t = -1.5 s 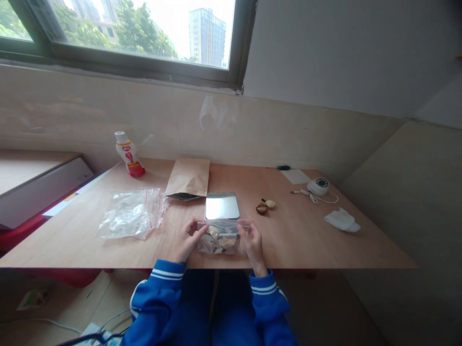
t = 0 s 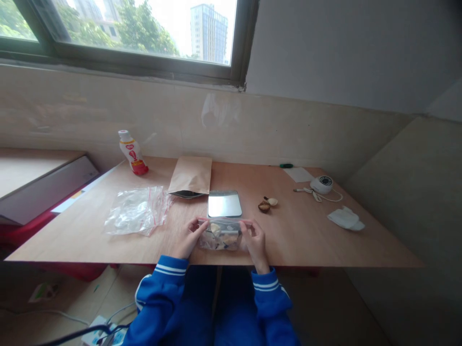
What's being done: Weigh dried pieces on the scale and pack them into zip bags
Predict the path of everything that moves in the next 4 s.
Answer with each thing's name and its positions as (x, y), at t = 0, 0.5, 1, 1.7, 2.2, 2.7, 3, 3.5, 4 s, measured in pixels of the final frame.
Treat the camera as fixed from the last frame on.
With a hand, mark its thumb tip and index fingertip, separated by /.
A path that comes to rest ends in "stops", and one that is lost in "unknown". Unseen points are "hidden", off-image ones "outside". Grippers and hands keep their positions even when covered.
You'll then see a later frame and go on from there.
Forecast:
left hand: (209, 223)/(208, 224) (210, 226)/(209, 225) (211, 224)/(211, 225) (210, 225)/(210, 225) (212, 227)/(211, 228) (212, 229)/(212, 227) stops
right hand: (240, 223)/(239, 224) (237, 226)/(236, 226) (238, 226)/(237, 228) (236, 228)/(235, 226) (233, 229)/(233, 231) (227, 234)/(227, 233) (226, 232)/(226, 235) (222, 233)/(221, 230) (220, 232)/(220, 234)

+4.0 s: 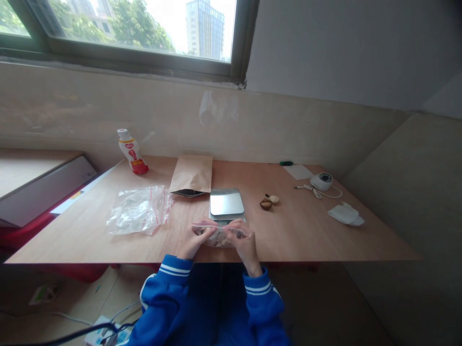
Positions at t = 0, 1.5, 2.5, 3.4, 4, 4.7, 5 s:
filled clear zip bag: (220, 236) (213, 240) (270, 231) (279, 227) (279, 227) (280, 219) (261, 193)
round brown dried piece: (266, 204) (266, 204) hidden (264, 200) (220, 194) (225, 197) (225, 197)
left hand: (217, 227)/(218, 227) (212, 226)/(213, 229) (201, 218)/(213, 217) (208, 222)/(214, 224) stops
right hand: (225, 229)/(224, 231) (224, 229)/(217, 229) (280, 221)/(282, 215) (261, 202)/(264, 190) (223, 198)/(219, 190) (269, 221)/(275, 212) (246, 193)/(244, 184)

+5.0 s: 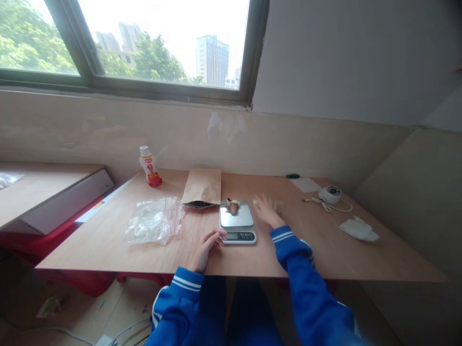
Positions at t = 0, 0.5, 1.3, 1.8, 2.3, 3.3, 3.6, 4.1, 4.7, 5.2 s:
long tan and dark dried slice: hidden hidden hidden hidden hidden (213, 216) (231, 219) stops
left hand: (219, 232)/(226, 234) (220, 232)/(226, 234) (202, 210)/(204, 201) (207, 203)/(205, 204) (208, 206)/(206, 204) (213, 215)/(214, 211) (229, 215)/(232, 212) (202, 213)/(201, 206) (210, 212)/(207, 212) (208, 212)/(205, 210)
right hand: (254, 205)/(252, 195) (249, 207)/(240, 199) (277, 224)/(270, 216) (280, 227)/(274, 221) stops

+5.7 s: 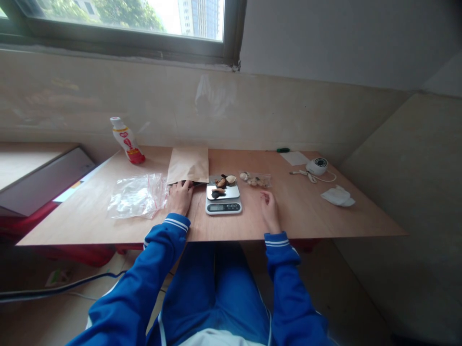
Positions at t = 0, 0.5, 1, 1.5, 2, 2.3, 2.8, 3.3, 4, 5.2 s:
broad dark and brown dried slice: hidden hidden (192, 192) (195, 190) (188, 175) (173, 167) (165, 173) (193, 184) (192, 186) (205, 179)
left hand: (193, 188)/(191, 185) (193, 186)/(190, 183) (197, 195)/(195, 190) (197, 193)/(196, 188) (181, 178)/(184, 179) (165, 168)/(171, 170) (158, 174)/(162, 177) (187, 181)/(191, 182) (186, 182)/(191, 187) (201, 180)/(204, 177)
right hand: (263, 197)/(261, 193) (263, 197)/(260, 193) (244, 193)/(243, 186) (212, 195)/(212, 185) (215, 194)/(217, 188) (215, 194)/(216, 186) (213, 187)/(212, 177) (244, 181)/(239, 180) (244, 183)/(239, 184) (231, 185)/(226, 178)

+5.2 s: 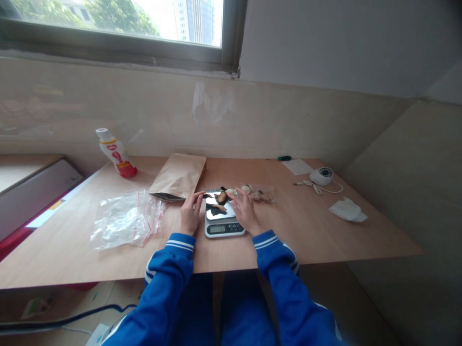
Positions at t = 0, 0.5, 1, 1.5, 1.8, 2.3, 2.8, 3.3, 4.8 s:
round brown dried piece: (222, 198) (222, 198) (236, 200) (249, 202) (256, 203) (257, 205) (256, 206) (219, 197) (219, 197)
round pale dried piece: (231, 192) hidden hidden hidden hidden (261, 198) (263, 203) (264, 208) hidden
long tan and dark dried slice: (216, 209) (216, 209) (221, 205) (232, 207) (238, 208) (249, 210) (248, 213) hidden (254, 222)
left hand: (201, 198)/(204, 194) (198, 196)/(202, 195) (192, 196)/(197, 197) stops
right hand: (234, 202)/(228, 195) (224, 197)/(220, 188) (216, 209)/(217, 199) (246, 199)/(245, 199) (250, 204)/(250, 197) (251, 208)/(264, 190) (251, 209)/(261, 195) (248, 222)/(240, 224) (251, 206)/(247, 208)

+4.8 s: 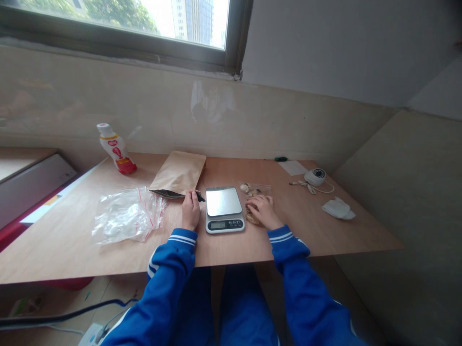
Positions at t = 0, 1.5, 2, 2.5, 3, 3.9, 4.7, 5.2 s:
round pale dried piece: hidden (262, 205) (237, 196) stops
small dark dried piece: hidden (257, 199) (233, 189) stops
long tan and dark dried slice: (253, 219) (253, 219) (253, 219) (256, 214) (261, 210) (236, 204) (232, 207) (232, 207)
broad dark and brown dried slice: (200, 197) (200, 197) (202, 197) (204, 197) (223, 205) (218, 205) stops
left hand: (194, 193)/(199, 195) (194, 193)/(199, 195) (195, 193)/(199, 195) (198, 194)/(202, 195) (218, 207)/(224, 202) (208, 205)/(216, 207) (208, 204)/(217, 201) (174, 201)/(178, 192)
right hand: (250, 204)/(246, 205) (257, 204)/(255, 199) (246, 205)/(246, 198) (253, 216)/(251, 210) (260, 212)/(258, 205) (236, 208)/(234, 204) (262, 213)/(257, 211) (263, 215)/(257, 212)

